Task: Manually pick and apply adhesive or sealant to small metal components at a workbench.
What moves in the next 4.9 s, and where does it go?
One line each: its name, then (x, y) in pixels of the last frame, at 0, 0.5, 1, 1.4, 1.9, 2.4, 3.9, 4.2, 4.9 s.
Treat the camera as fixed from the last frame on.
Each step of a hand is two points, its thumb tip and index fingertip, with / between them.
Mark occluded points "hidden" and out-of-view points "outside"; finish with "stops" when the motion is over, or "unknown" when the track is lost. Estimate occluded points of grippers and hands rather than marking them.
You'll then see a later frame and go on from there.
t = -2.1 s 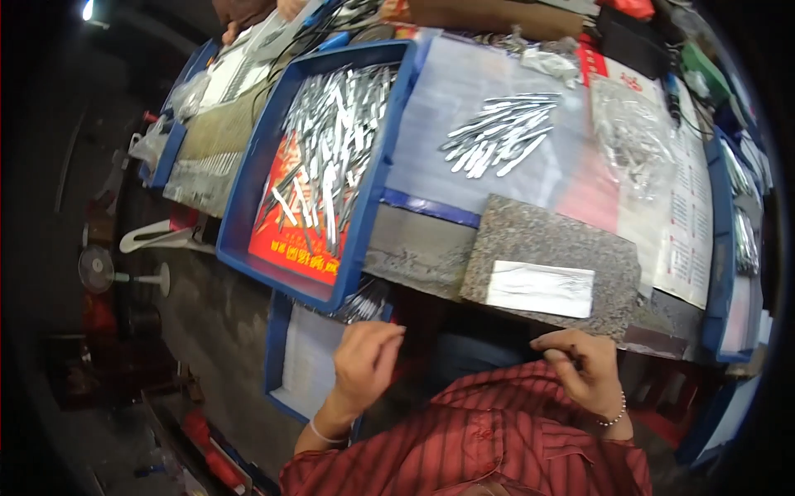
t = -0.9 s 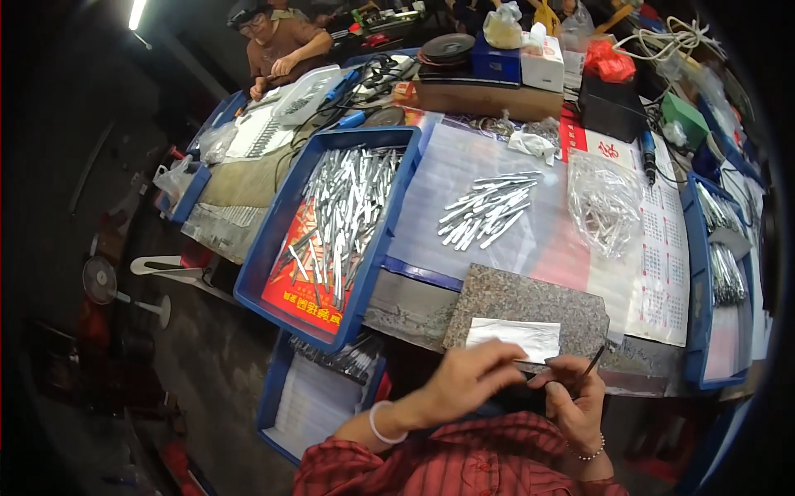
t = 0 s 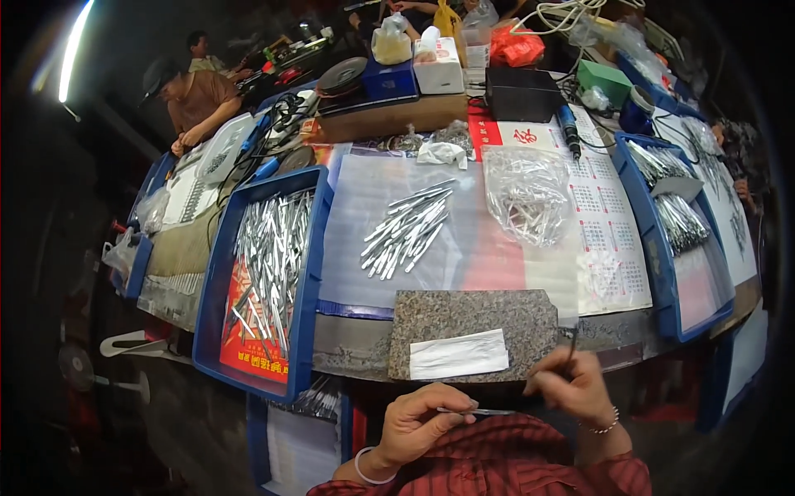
dark long-handled metal tool: (570, 353) (570, 202) (510, 196) (527, 195) (536, 381) (522, 385) (522, 425) (508, 437) (497, 452)
slim silver metal strip: (476, 412) (447, 415) (451, 418) (453, 417) (467, 406) (467, 406) (478, 414) (473, 410) (463, 406)
small white adhesive strip: hidden hidden hidden hidden (490, 385) (477, 396) (471, 401) (469, 400) (464, 406)
left hand: (458, 419)/(467, 407) (429, 406)/(439, 396) (439, 410)/(450, 397) (438, 409)/(450, 397) (458, 399)/(468, 385) (460, 393)/(468, 381) (449, 388)/(470, 380) (448, 389)/(469, 381) (450, 397)/(460, 391)
right hand: (538, 376)/(537, 378) (563, 227)/(563, 224) (526, 215)/(530, 213) (548, 214)/(550, 215) (507, 400)/(498, 384) (495, 406)/(481, 394) (493, 417)/(484, 400) (489, 417)/(481, 400) (485, 427)/(476, 413)

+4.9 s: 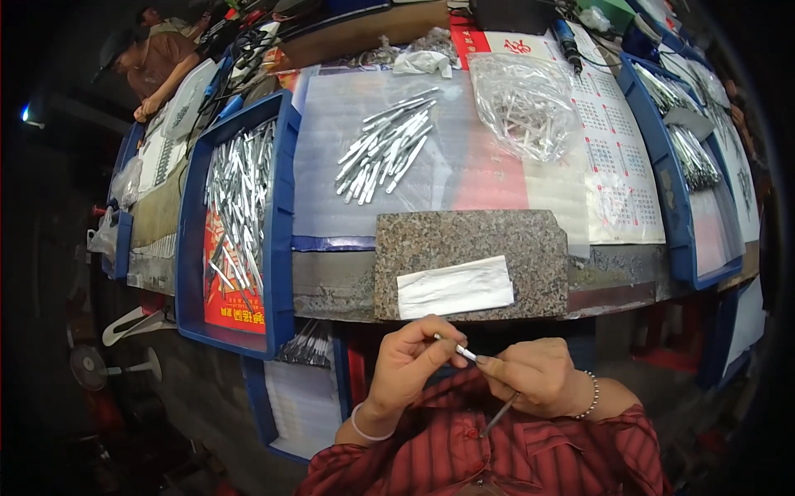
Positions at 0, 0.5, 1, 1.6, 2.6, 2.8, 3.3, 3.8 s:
dark long-handled metal tool: (506, 408) (549, 337) (584, 323) (538, 305) (478, 348) (490, 308) (506, 314) (587, 306)
slim silver metal strip: (466, 353) (482, 341) (465, 302) (471, 303) (444, 306) (437, 307) (441, 304) (451, 307)
small white adhesive strip: (467, 353) (490, 341) hidden hidden hidden hidden hidden hidden
left hand: (450, 343)/(461, 335) (450, 345)/(450, 335) (434, 310)/(431, 305) (442, 311)/(444, 300) (419, 317)/(420, 298) (422, 315)/(421, 302) (421, 314)/(421, 302) (409, 319)/(409, 313)
right hand: (492, 377)/(482, 362) (533, 351)/(528, 325) (584, 327)/(534, 304) (492, 303)/(496, 293) (421, 333)/(428, 309) (437, 314)/(441, 293) (449, 319)/(453, 295) (559, 298)/(534, 286)

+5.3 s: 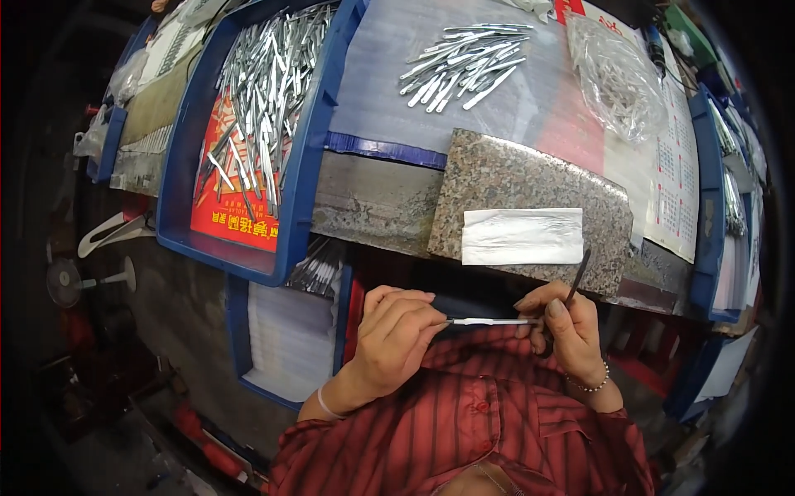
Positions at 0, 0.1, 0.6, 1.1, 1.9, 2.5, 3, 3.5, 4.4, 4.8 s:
dark long-handled metal tool: (569, 299) (560, 298) (549, 298) (523, 301) (482, 325) (496, 338) (504, 326) (553, 312) (578, 284) (682, 195)
slim silver metal strip: (487, 321) (481, 322) (440, 321) (393, 317) hidden hidden hidden hidden hidden hidden
slim silver metal strip: hidden hidden hidden hidden hidden hidden hidden (455, 59) (512, 337) (517, 348)
left hand: (438, 322)/(437, 317) (434, 324)/(431, 319) (397, 326)/(391, 324) (359, 328)/(353, 324) (300, 284)/(297, 281) (445, 74)/(445, 60) (453, 41)/(441, 38) (493, 83)/(488, 80) (515, 342)/(523, 333) (518, 355)/(512, 331)
right hand: (549, 298)/(520, 306) (543, 298)/(515, 306) (526, 299)/(506, 302) (492, 313)/(487, 310) (470, 336)/(468, 327) (489, 353)/(493, 340) (506, 344)/(505, 331) (543, 333)/(538, 318) (546, 327)/(539, 330) (654, 200)/(649, 198)

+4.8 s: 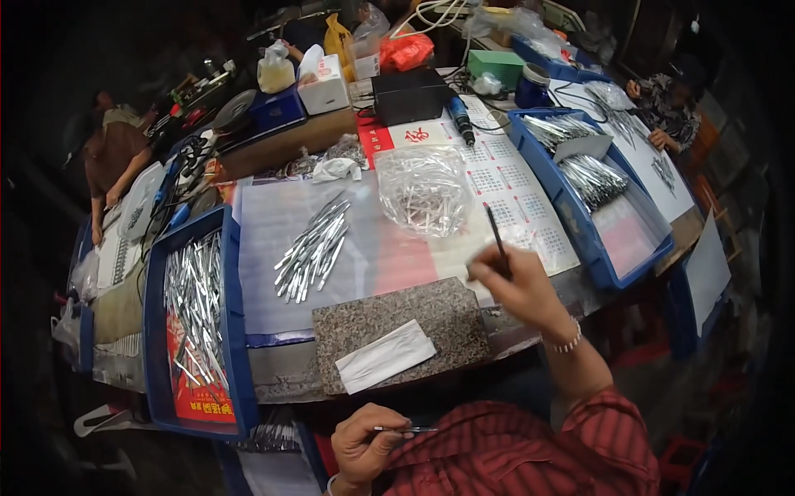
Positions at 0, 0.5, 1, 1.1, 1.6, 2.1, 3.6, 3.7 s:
dark long-handled metal tool: (501, 246) (382, 210) (486, 343) (493, 336) (482, 381) (485, 402) (470, 438) (469, 439)
slim silver metal strip: (405, 430) (392, 432) (426, 402) (420, 406) (420, 418) (419, 410) (407, 411) (407, 411)
small white adhesive strip: hidden hidden (445, 377) (431, 384) (423, 404) (417, 401) (405, 407) (405, 407)
left hand: (401, 434)/(401, 421) (377, 424)/(384, 424) (401, 391)/(405, 386) (398, 399)/(403, 390) (390, 407)/(405, 395) (383, 398)/(400, 384) (383, 403)/(396, 396) (383, 403)/(396, 396)
right hand: (474, 272)/(473, 272) (416, 213)/(411, 207) (451, 384)/(454, 375) (456, 384)/(462, 375) (446, 409)/(437, 397) (445, 410)/(433, 400) (436, 422)/(423, 408) (436, 422)/(422, 408)

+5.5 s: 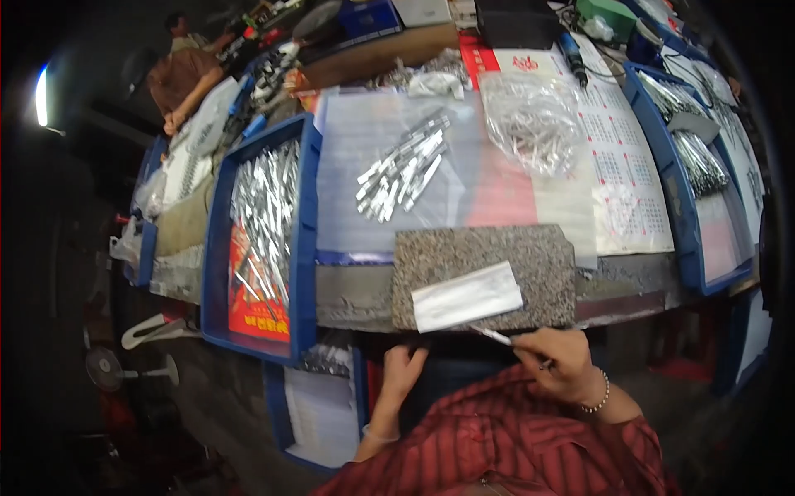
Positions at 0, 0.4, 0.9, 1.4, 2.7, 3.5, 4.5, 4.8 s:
dark long-handled metal tool: (542, 362) (522, 412) (504, 424) (572, 328) (489, 341) (473, 336) (530, 334) (527, 345)
slim silver metal strip: (496, 336) (473, 370) (464, 373) (452, 327) (433, 331) (423, 333) (453, 379) (452, 385)
small white adhesive strip: (496, 336) (471, 369) (463, 373) hidden hidden hidden hidden hidden
left hand: (421, 346)/(419, 341) (442, 385)/(450, 365) (451, 380)/(461, 365) (422, 340)/(417, 332) (414, 343)/(410, 331) (404, 344)/(401, 331) (410, 390)/(409, 389) (414, 396)/(410, 394)
right hand: (516, 355)/(515, 346) (512, 378)/(499, 368) (495, 383)/(482, 376) (553, 323)/(512, 306) (437, 348)/(444, 329) (428, 350)/(429, 325) (491, 367)/(484, 357) (486, 377)/(481, 368)

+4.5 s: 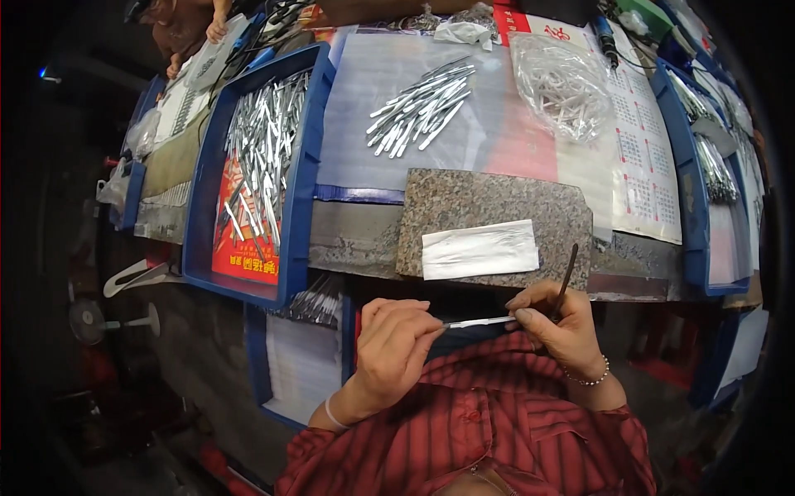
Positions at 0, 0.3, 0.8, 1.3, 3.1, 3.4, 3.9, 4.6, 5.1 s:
dark long-handled metal tool: (562, 290) (554, 302) (523, 319) (465, 330) (502, 338) (562, 294) (596, 312) (597, 116) (564, 78)
slim silver metal strip: (479, 322) (475, 330) (457, 340) (316, 325) hidden hidden hidden hidden hidden
slim silver metal strip: hidden hidden hidden hidden hidden hidden (503, 303) (474, 319) (465, 330)
left hand: (431, 329)/(434, 325) (432, 337)/(431, 332) (428, 349)/(430, 340) (318, 330)/(317, 327) (432, 79)/(425, 83) (513, 330)/(518, 318) (484, 307)/(490, 284) (449, 305)/(459, 294) (444, 309)/(453, 303)
right hand: (519, 316)/(513, 305) (510, 328)/(505, 318) (484, 336)/(482, 330) (446, 346)/(445, 336) (493, 351)/(488, 339) (523, 317)/(522, 306) (539, 320)/(546, 312) (588, 143)/(588, 136) (572, 100)/(572, 91)

